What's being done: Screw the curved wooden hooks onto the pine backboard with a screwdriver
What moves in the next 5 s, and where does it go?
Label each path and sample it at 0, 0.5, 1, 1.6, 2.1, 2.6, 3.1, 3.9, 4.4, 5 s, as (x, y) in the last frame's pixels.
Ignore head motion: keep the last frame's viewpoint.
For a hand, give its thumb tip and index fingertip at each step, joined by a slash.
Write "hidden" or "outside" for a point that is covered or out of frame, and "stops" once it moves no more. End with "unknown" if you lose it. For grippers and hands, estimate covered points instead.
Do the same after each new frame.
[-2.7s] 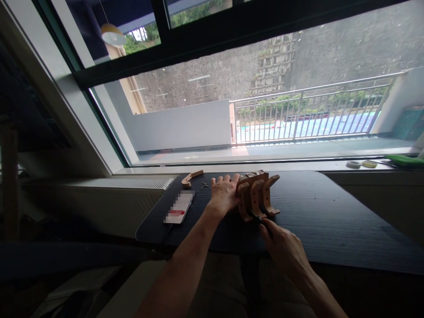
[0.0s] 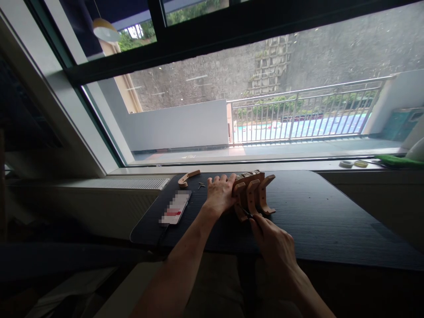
red and black screwdriver: (252, 219) (252, 221) (252, 223) (251, 219) (251, 220) (256, 227) (258, 226) (253, 224) stops
right hand: (254, 221)/(252, 217) (251, 221)/(251, 221) (254, 224)/(252, 219) (251, 221)/(252, 224) (250, 221)/(251, 222) (258, 232)/(254, 213) (260, 227)/(256, 216) (254, 226)/(253, 219) (257, 230)/(254, 217) (253, 225)/(255, 232)

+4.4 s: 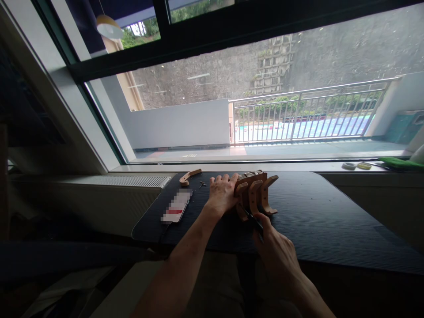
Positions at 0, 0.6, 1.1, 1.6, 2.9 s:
pine backboard with curved wooden hooks: (253, 193) (254, 194) (253, 194) (253, 195) (241, 204)
red and black screwdriver: (256, 225) (255, 223) (254, 223) (254, 224) (217, 192)
left hand: (241, 196)/(238, 176) (241, 197)/(238, 176) (241, 198)/(238, 176) (240, 197)/(238, 176) (225, 188)/(223, 193)
right hand: (258, 230)/(256, 217) (255, 225)/(256, 232) (256, 226)/(255, 220) (253, 225)/(254, 221) (244, 190)/(243, 193)

